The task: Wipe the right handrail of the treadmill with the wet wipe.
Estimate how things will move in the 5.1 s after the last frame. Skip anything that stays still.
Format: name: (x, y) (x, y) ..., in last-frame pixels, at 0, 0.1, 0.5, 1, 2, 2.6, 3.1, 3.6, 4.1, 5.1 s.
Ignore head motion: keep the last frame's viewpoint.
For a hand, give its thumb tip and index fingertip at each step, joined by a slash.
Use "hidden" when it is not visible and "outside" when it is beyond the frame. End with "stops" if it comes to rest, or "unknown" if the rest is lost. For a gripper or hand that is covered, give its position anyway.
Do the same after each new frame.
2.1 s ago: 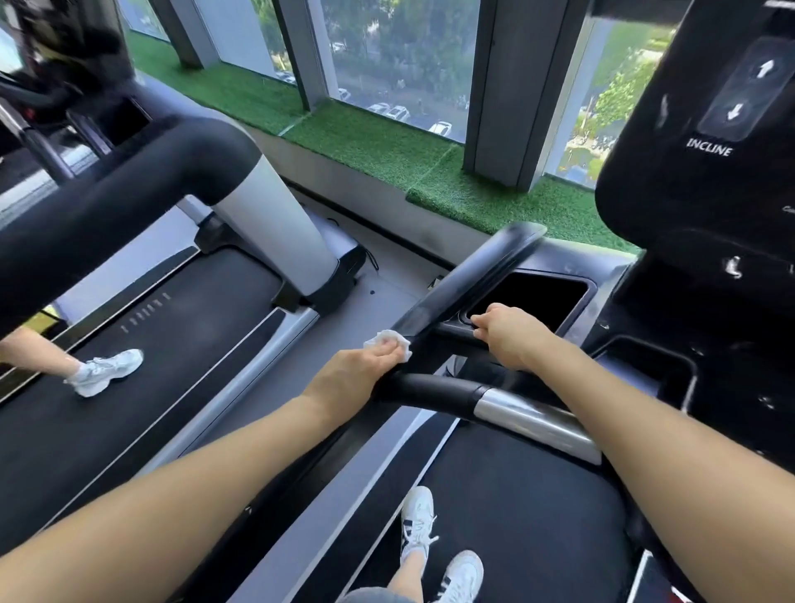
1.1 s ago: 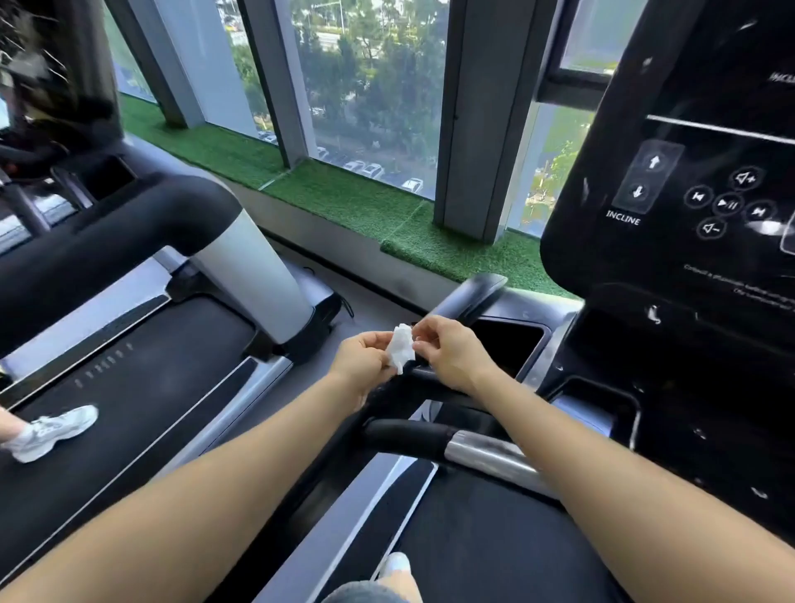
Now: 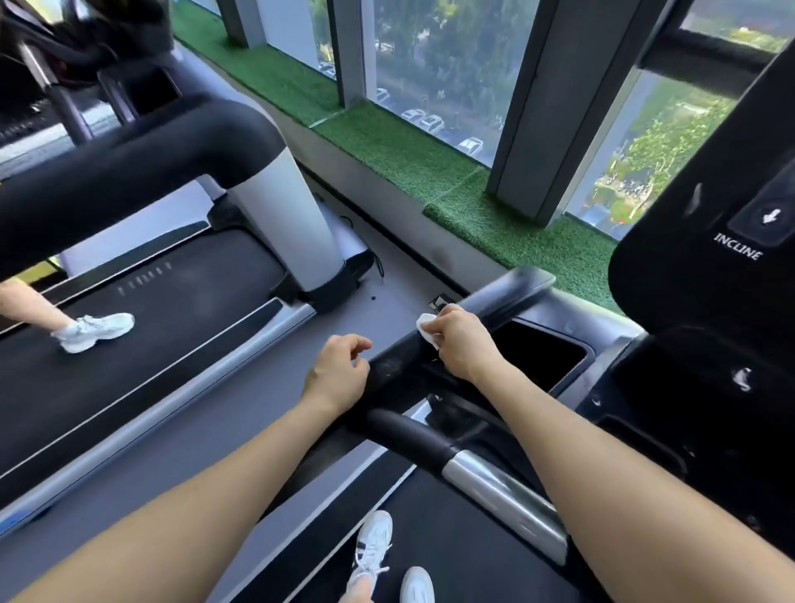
small white wet wipe: (426, 327) (404, 339) (363, 366) (333, 396) (301, 411) (314, 407) (307, 408) (278, 433) (247, 454) (233, 458)
left hand: (359, 356)/(370, 344) (336, 373)/(348, 358) (286, 424)/(290, 400) (274, 435)/(273, 414) (270, 449)/(270, 435) (269, 449)/(270, 436) (269, 448)/(269, 436) (254, 458)/(253, 444) (202, 500)/(217, 479) (202, 500)/(215, 479)
right hand: (441, 336)/(432, 337) (423, 349)/(409, 343) (387, 369)/(370, 367) (347, 396)/(337, 379) (316, 407)/(309, 401) (333, 402)/(326, 391) (329, 398)/(320, 391) (290, 422)/(285, 419) (268, 445)/(263, 444) (246, 464)/(244, 467)

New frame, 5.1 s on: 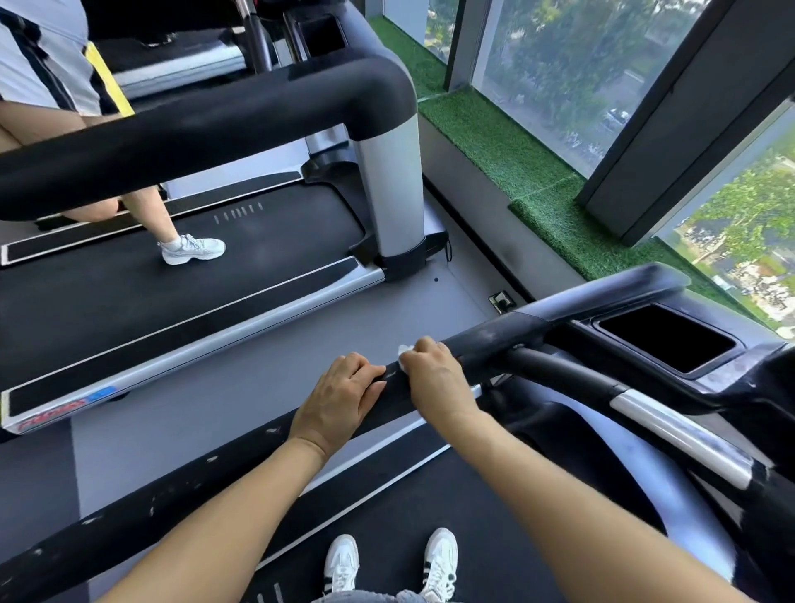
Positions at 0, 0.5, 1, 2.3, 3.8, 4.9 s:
small white wet wipe: (404, 356) (415, 352) (415, 354) (410, 351) (385, 368) (360, 370)
left hand: (383, 379)/(380, 370) (385, 377)/(380, 370) (383, 380)/(380, 372) (345, 411)/(347, 379) (346, 407)/(346, 385) (312, 426)/(322, 391)
right hand: (416, 362)/(410, 365) (434, 364)/(422, 364) (430, 360)/(422, 357) (421, 358)/(421, 358) (406, 384)/(386, 358) (369, 381)/(366, 379)

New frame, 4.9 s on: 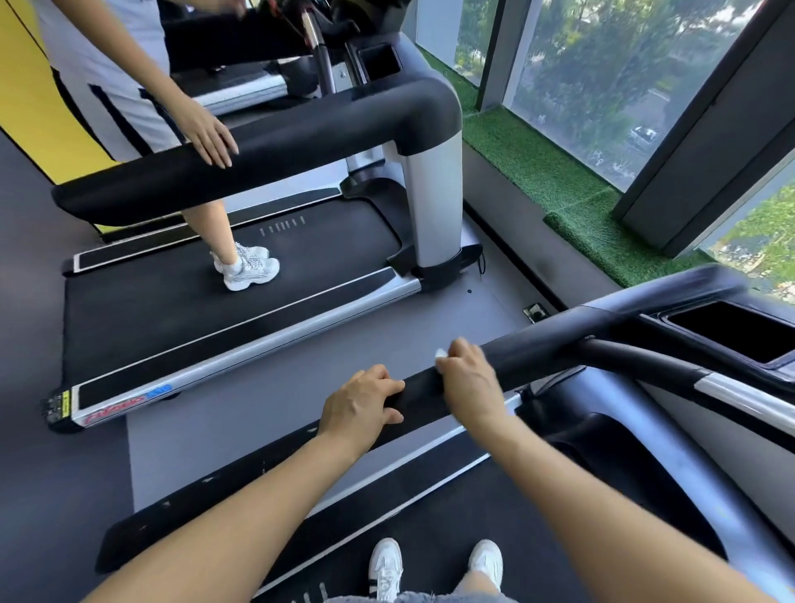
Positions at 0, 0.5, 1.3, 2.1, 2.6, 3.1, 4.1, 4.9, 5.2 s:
small white wet wipe: (441, 356) (457, 355) (477, 352) (405, 373) (410, 373) (449, 362) (379, 404) (339, 416) (417, 366)
left hand: (400, 404)/(406, 374) (397, 406)/(398, 378) (358, 420)/(353, 407) (354, 418)/(351, 407) (356, 412)/(351, 411) (356, 418)/(350, 409) (311, 435)/(315, 429) (308, 436)/(310, 428) (305, 438)/(302, 437)
right hand: (450, 366)/(446, 365) (478, 373)/(460, 343) (492, 368)/(488, 369) (423, 388)/(409, 372) (424, 383)/(415, 372) (474, 398)/(454, 364) (398, 435)/(387, 418) (341, 438)/(335, 430) (439, 385)/(427, 378)

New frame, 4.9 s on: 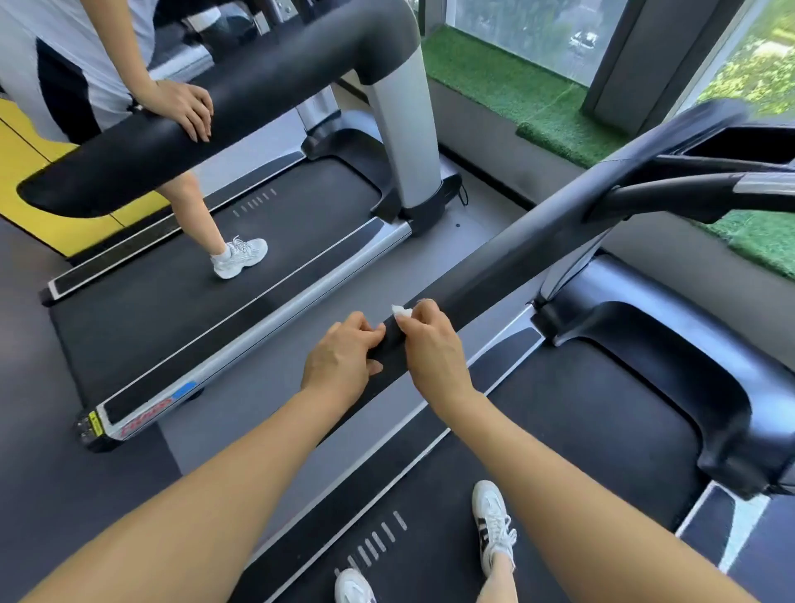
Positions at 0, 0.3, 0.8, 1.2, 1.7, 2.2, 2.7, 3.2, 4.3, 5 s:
small white wet wipe: (401, 313) (459, 254) (464, 251) (437, 273) (412, 295) (432, 278) (441, 274) (372, 340) (451, 279) (386, 337)
left hand: (375, 341)/(374, 336) (374, 342)/(370, 341) (369, 357)/(376, 324) (372, 353)/(378, 327) (335, 381)/(338, 356) (327, 369)/(326, 370) (327, 369)/(324, 370) (359, 340)/(363, 321) (442, 279)/(441, 278) (376, 338)/(372, 335)
right hand: (410, 331)/(400, 329) (486, 264)/(471, 263) (493, 253)/(476, 251) (461, 280)/(452, 283) (443, 302)/(432, 300) (458, 289)/(449, 293) (469, 279)/(461, 284) (388, 339)/(378, 334) (478, 296)/(458, 296) (420, 319)/(420, 312)

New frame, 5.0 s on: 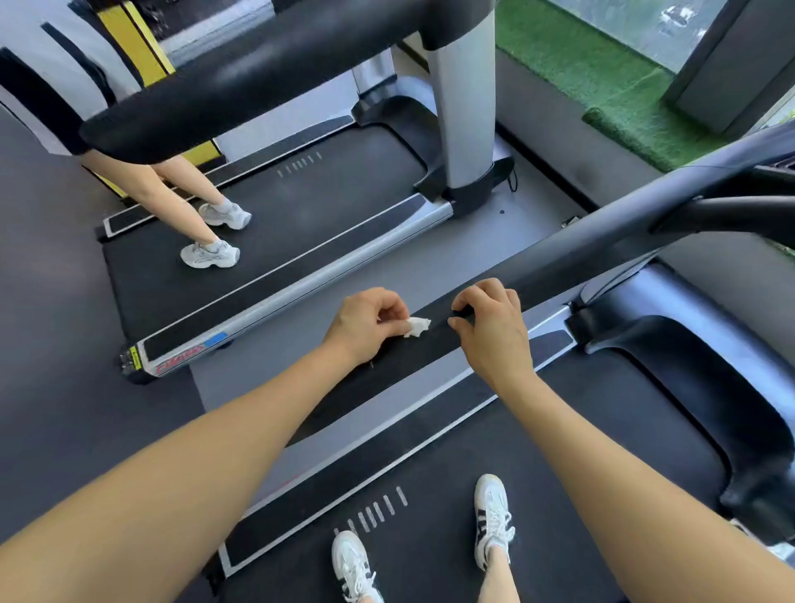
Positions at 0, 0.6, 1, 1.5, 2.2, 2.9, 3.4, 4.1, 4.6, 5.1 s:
small white wet wipe: (417, 327) (388, 340) (425, 311) (425, 315) (397, 359) (337, 394) (345, 381) (303, 407) (310, 401) (351, 357)
left hand: (407, 326)/(403, 324) (380, 343)/(377, 343) (417, 314)/(411, 314) (416, 316)/(413, 317) (380, 351)/(378, 359) (320, 394)/(317, 398) (335, 384)/(329, 386) (290, 409)/(290, 410) (301, 404)/(295, 405) (345, 356)/(341, 358)
right hand: (455, 314)/(457, 307) (456, 313)/(453, 308) (455, 313)/(454, 307) (450, 318)/(452, 312) (451, 312)/(452, 310) (430, 329)/(431, 321) (424, 336)/(426, 324) (394, 350)/(390, 345) (381, 359)/(377, 352) (381, 363)/(378, 353)

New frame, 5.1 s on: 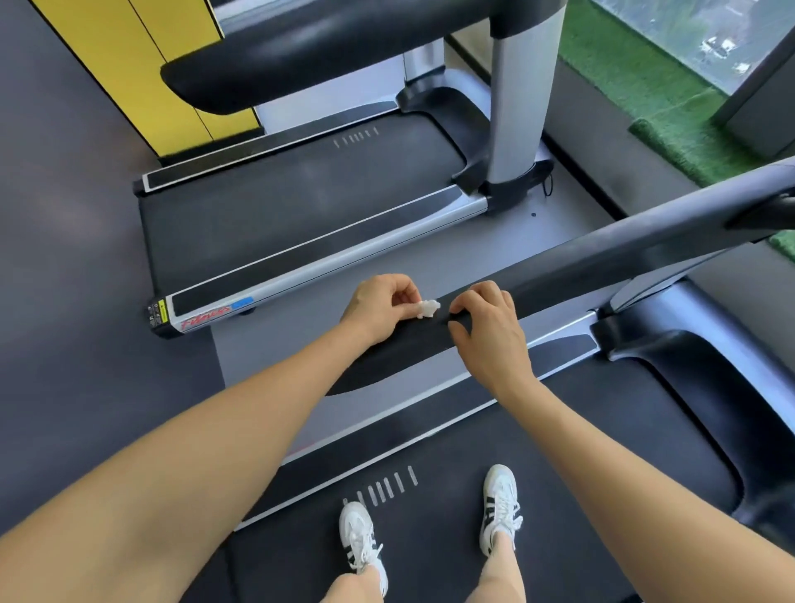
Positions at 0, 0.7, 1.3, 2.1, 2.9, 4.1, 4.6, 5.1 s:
small white wet wipe: (427, 308) (377, 340) (431, 307) (375, 326) (371, 325) hidden (302, 370) (315, 363)
left hand: (421, 307)/(418, 308) (369, 341)/(365, 342) (432, 315)/(426, 320) (330, 372)/(325, 349) (331, 371)/(325, 353) (318, 377)/(316, 358) (288, 381)/(300, 360) (298, 375)/(315, 358)
right hand: (458, 317)/(455, 307) (447, 321)/(440, 312) (430, 310)/(432, 322) (400, 324)/(390, 321) (394, 352)/(387, 348) (317, 387)/(317, 374) (316, 394)/(303, 386) (317, 384)/(317, 373)

